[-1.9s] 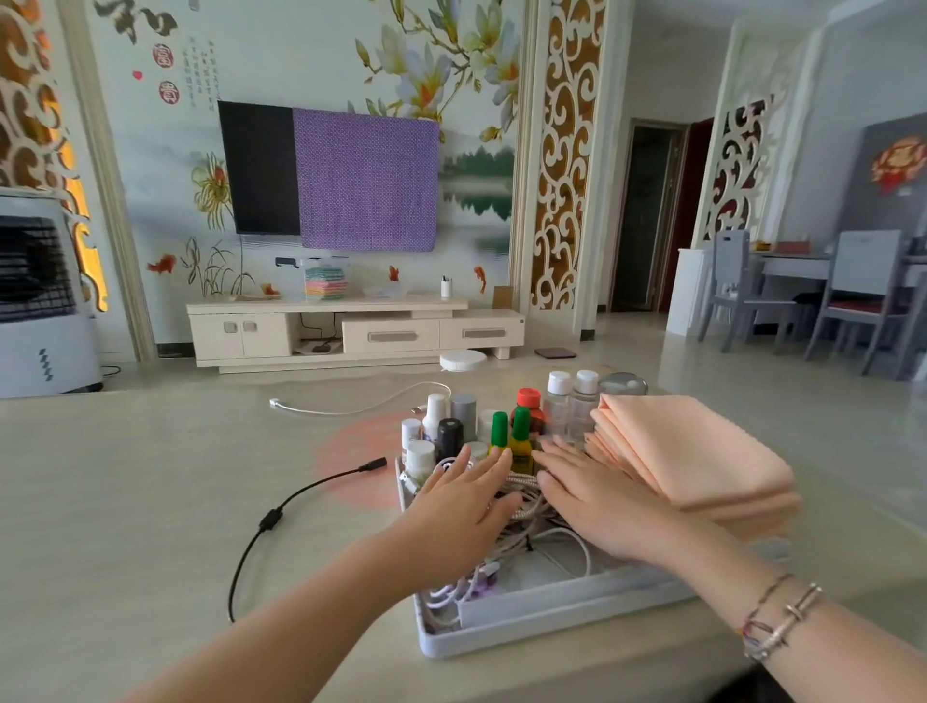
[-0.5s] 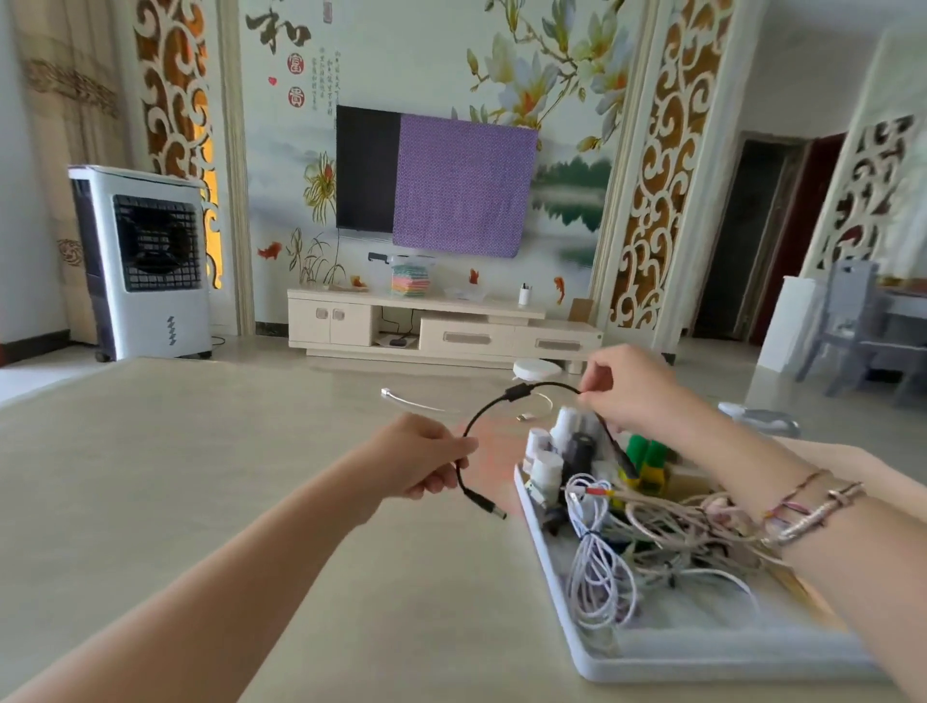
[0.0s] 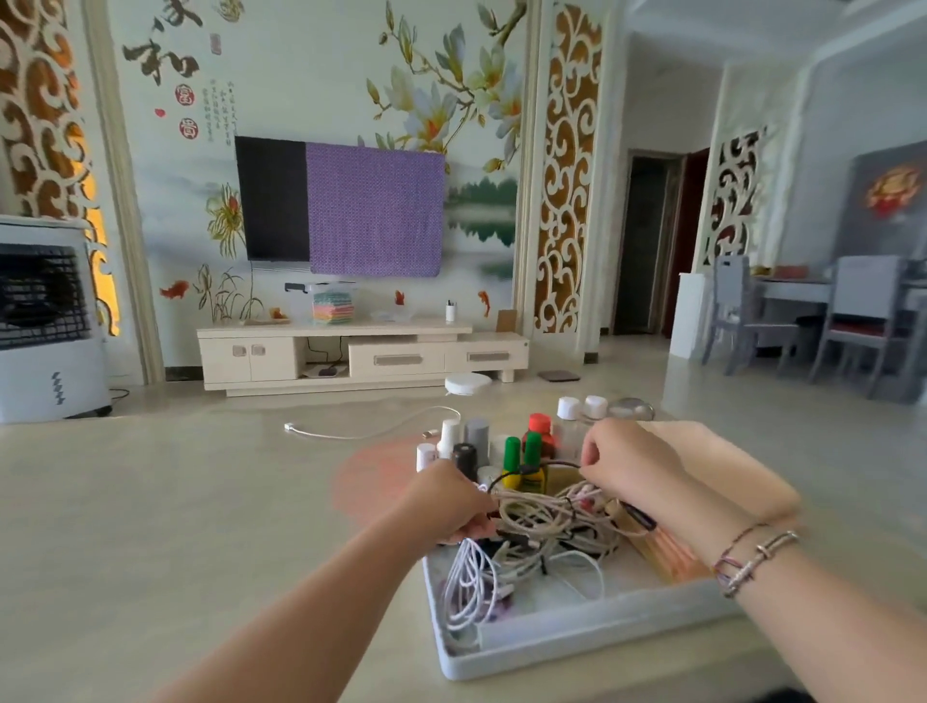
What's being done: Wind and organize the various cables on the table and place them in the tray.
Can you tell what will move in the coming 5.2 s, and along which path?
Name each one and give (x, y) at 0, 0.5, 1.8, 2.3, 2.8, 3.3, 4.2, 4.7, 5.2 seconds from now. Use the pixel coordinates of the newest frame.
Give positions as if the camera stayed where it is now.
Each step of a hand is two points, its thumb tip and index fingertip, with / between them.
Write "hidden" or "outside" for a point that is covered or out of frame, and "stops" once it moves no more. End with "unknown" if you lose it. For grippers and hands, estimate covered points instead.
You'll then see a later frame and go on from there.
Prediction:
short black cable: (537, 465) (552, 400) stops
white charging cable: (377, 432) (377, 432) (294, 463) (273, 437) (264, 500) (305, 520) (527, 463) (546, 510) (580, 419)
left hand: (494, 503)/(485, 520) (376, 485)/(374, 498) (241, 495)/(241, 436) (240, 464)/(240, 430) (217, 496)/(226, 509) (237, 549)/(237, 529) (497, 472)/(500, 461) (554, 565)/(546, 513) (563, 626)/(537, 492)
right hand: (592, 462)/(581, 471) (481, 435)/(472, 443) (277, 468)/(269, 460) (206, 415)/(201, 404) (293, 462)/(289, 449) (280, 529)/(251, 515) (519, 468)/(541, 472) (556, 555)/(542, 490) (588, 577)/(561, 499)

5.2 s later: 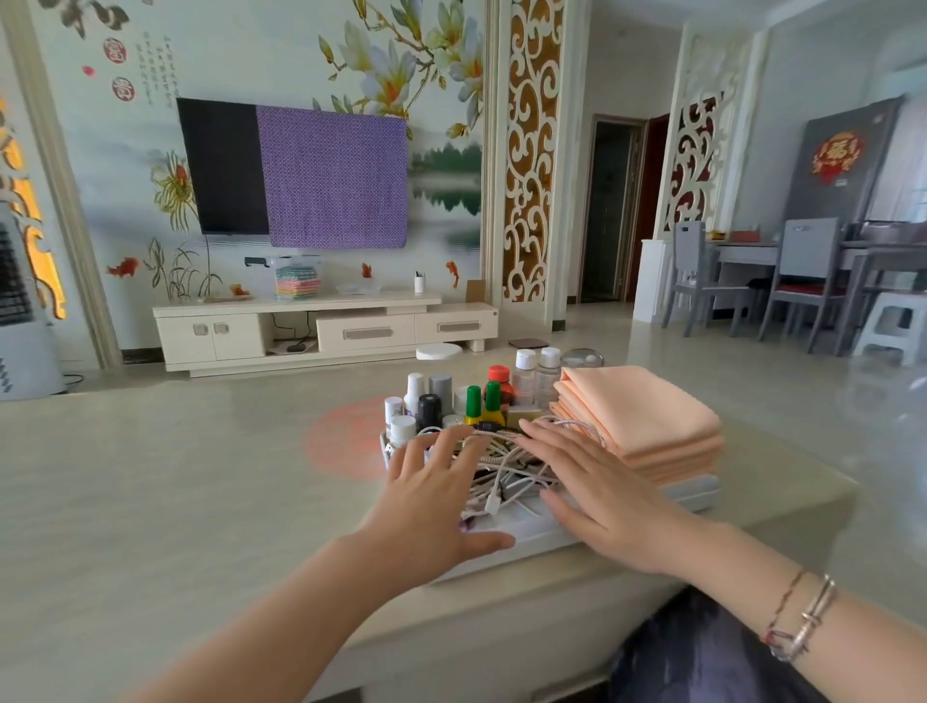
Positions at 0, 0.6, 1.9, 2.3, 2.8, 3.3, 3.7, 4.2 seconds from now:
white tray of bottles, cables and cloths: (547, 486) (545, 479) (555, 416) (559, 402) (558, 395) (554, 397) (556, 390) (549, 385)
left hand: (515, 533)/(493, 426) (522, 567)/(481, 441) (535, 435)/(517, 370) (545, 409)/(527, 355) (549, 403)/(528, 353) (552, 400)/(523, 349) (553, 391)/(526, 345) (552, 388)/(527, 344)
right hand: (536, 491)/(514, 430) (534, 546)/(531, 444) (547, 423)/(542, 371) (556, 399)/(547, 356) (617, 374)/(612, 363) (613, 386)/(649, 384) (612, 378)/(640, 378) (612, 373)/(624, 370)

